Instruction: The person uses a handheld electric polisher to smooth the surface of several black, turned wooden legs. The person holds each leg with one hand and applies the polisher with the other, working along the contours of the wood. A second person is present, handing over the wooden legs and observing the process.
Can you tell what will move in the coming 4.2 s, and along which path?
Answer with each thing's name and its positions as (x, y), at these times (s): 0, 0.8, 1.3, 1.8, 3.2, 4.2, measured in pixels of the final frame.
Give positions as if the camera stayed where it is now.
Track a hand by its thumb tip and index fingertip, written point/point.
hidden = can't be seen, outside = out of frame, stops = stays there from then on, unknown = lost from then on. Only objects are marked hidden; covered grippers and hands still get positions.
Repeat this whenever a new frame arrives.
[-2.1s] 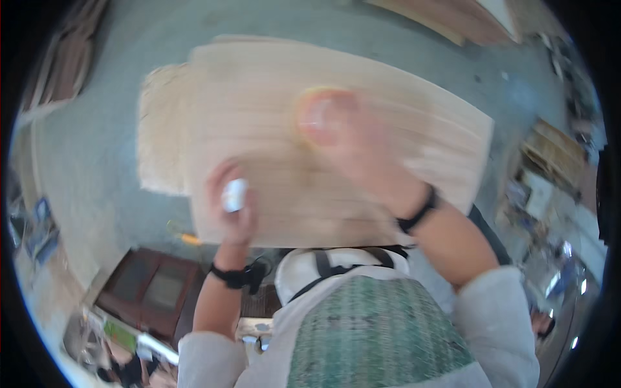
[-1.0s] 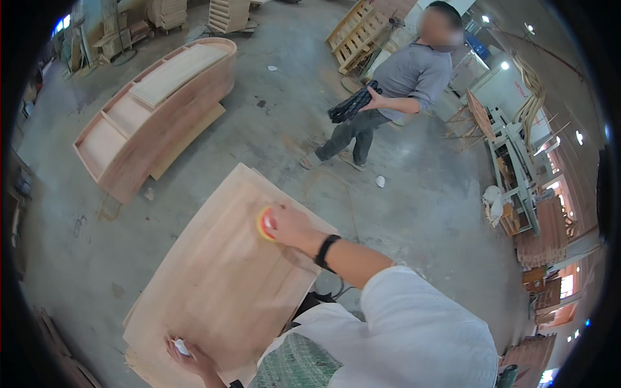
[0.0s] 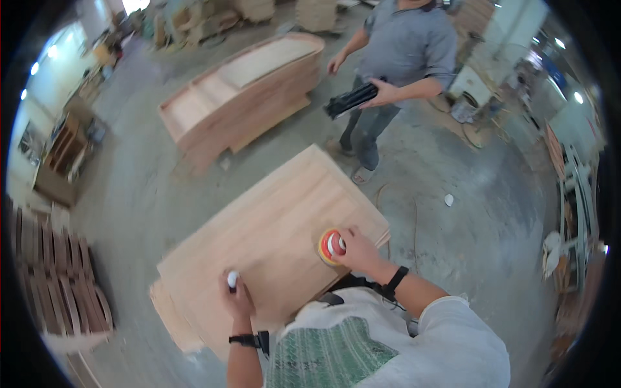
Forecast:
red and yellow handheld polisher: (333, 246) (341, 225) (343, 226) (350, 231) stops
small white glue bottle: (233, 280) (255, 283) (254, 285) (272, 269) (282, 273) (251, 278)
left hand: (239, 279)/(233, 272) (258, 284)/(250, 282) (261, 286)/(248, 284) (284, 281)/(265, 275) (279, 285)/(275, 270) (255, 280)/(234, 277)
right hand: (337, 254)/(341, 228) (344, 241)/(340, 213) (346, 239)/(340, 211) (356, 247)/(347, 220) stops

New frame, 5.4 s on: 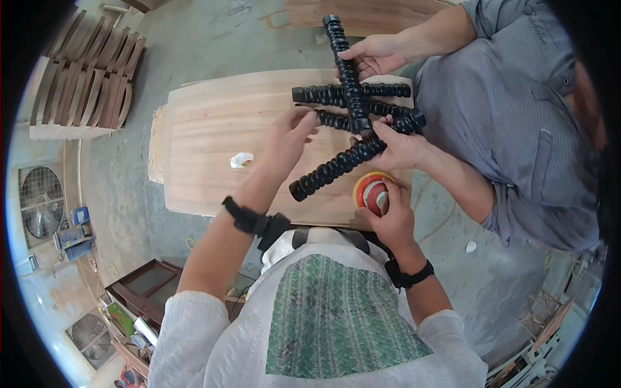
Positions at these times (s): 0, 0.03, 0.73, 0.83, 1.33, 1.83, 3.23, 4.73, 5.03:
red and yellow handheld polisher: (374, 194) (374, 194) (362, 194) (346, 194) hidden hidden (250, 239) (215, 238) (216, 231)
black turned wooden leg: (347, 75) (347, 75) (316, 98) (291, 105) (195, 128) (174, 135) (156, 118) stops
left hand: (309, 114)/(312, 116) (320, 108)/(320, 110) (326, 177)/(328, 135) (312, 179)/(312, 127) (214, 189)/(222, 148) (195, 180)/(203, 154) (150, 107)/(162, 114) (158, 110)/(166, 116) (156, 111)/(164, 118)
right hand: (366, 210)/(385, 179) (366, 209)/(385, 179) (364, 208)/(375, 176) (343, 211)/(351, 170) (258, 203)/(252, 188) (215, 211)/(221, 181) (270, 262)/(255, 208) (243, 271)/(212, 218) (244, 257)/(212, 209)

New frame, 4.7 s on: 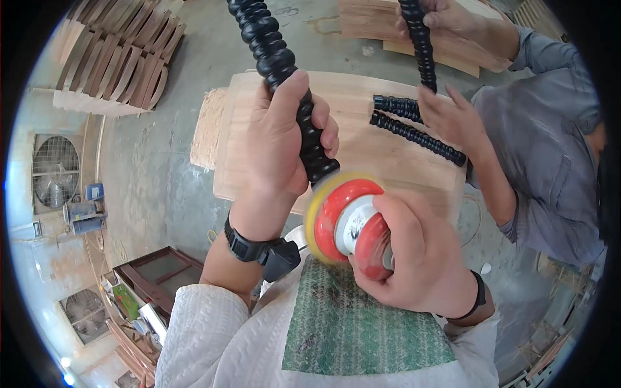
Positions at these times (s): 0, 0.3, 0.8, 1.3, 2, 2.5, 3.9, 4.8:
red and yellow handheld polisher: (352, 223) (353, 216) (369, 217) (362, 212) (346, 225) (374, 217) (356, 215) (348, 223)
black turned wooden leg: (285, 82) (278, 86) (268, 90) (257, 95) (261, 90) (232, 88) (237, 94) (233, 88)
left hand: (299, 74)/(297, 84) (291, 74)/(288, 86) (280, 81)/(282, 88) (266, 84)/(268, 94) (267, 81)/(274, 93) (244, 76)/(245, 87) (224, 82)/(262, 121) (216, 69)/(252, 104)
right hand: (363, 260)/(379, 198) (366, 245)/(375, 189) (375, 247)/(393, 189) (366, 238)/(382, 182) (355, 254)/(368, 195) (378, 245)/(398, 193) (363, 247)/(384, 186) (355, 252)/(369, 206)

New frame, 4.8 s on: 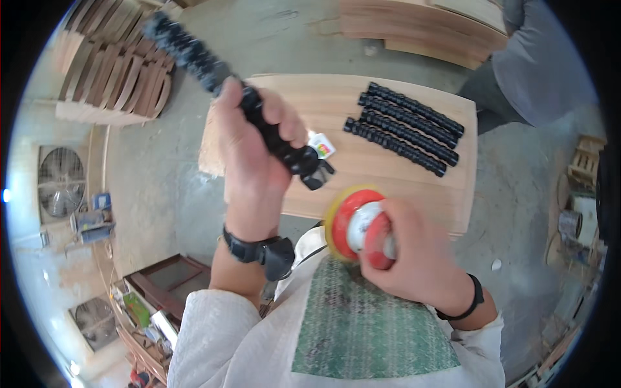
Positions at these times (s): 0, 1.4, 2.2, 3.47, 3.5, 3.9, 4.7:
red and yellow handheld polisher: (361, 226) (431, 209) hidden (411, 185) stops
small white glue bottle: (321, 145) (321, 145) (321, 145) (321, 145) (321, 145) (322, 144) (327, 217)
black turned wooden leg: (241, 97) (244, 109) (298, 99) (230, 146) (220, 150) (192, 178) (226, 143)
left hand: (222, 78)/(260, 113) (212, 90)/(254, 117) (264, 66)/(318, 97) (203, 127)/(230, 135) (198, 131)/(223, 136) (171, 167)/(192, 175) (202, 124)/(227, 134)
right hand: (370, 254)/(382, 208) (436, 216)/(445, 192) (357, 219)/(363, 208) (302, 238)/(308, 220) (300, 242)/(304, 225) (325, 146)/(336, 136) (347, 223)/(332, 196)

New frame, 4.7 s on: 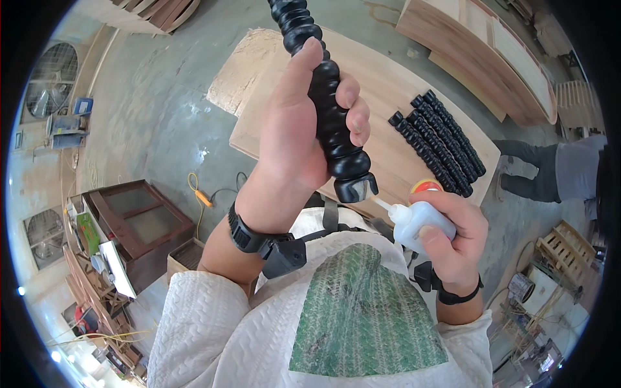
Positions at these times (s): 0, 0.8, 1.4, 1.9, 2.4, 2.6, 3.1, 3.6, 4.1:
small white glue bottle: (420, 224) (444, 240) (450, 245) (492, 270) (520, 294) (495, 267) (393, 148) (377, 133) (377, 133)
black turned wooden leg: (322, 82) (370, 93) (384, 99) (387, 89) (379, 73) (364, 67) (364, 77) (330, 89) (356, 72)
left hand: (302, 43)/(327, 74) (377, 62)/(382, 85) (386, 64)/(394, 94) (381, 69)/(392, 113) (375, 53)/(386, 75) (365, 45)/(376, 69) (360, 50)/(378, 71) (333, 74)/(347, 77) (370, 63)/(373, 60)
right hand: (423, 233)/(416, 199) (436, 245)/(437, 216) (438, 247)/(442, 219) (429, 263)/(435, 238) (426, 238)/(425, 207) (422, 216)/(430, 192) (358, 140)/(363, 135) (350, 137)/(359, 122) (419, 205)/(443, 189)

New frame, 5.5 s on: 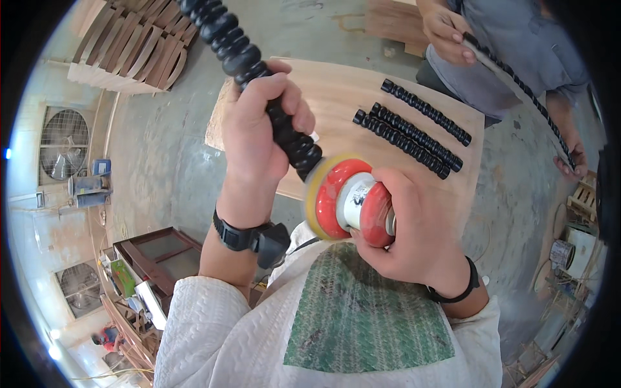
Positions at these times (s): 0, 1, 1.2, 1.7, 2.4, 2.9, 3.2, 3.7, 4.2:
red and yellow handheld polisher: (351, 202) (351, 202) (378, 177) (404, 204) (423, 183) (423, 183) (423, 183) (423, 183) hidden
black turned wooden leg: (257, 85) (251, 92) (243, 86) (262, 87) (319, 77) (343, 86) (345, 86) (372, 160) (383, 150)
left hand: (275, 78)/(282, 70) (275, 84)/(280, 80) (256, 86)/(267, 79) (268, 75)/(277, 79) (336, 76)/(349, 75) (368, 104)/(376, 100) (357, 98)/(377, 115) (361, 174)/(363, 202) (379, 177)/(366, 180)
right hand: (366, 233)/(381, 171) (365, 222)/(382, 166) (374, 197)/(389, 152) (399, 217)/(411, 189) (364, 195)/(364, 188) (373, 205)/(366, 215) (368, 211)/(358, 211) (391, 166)/(389, 136) (381, 156)/(388, 130)

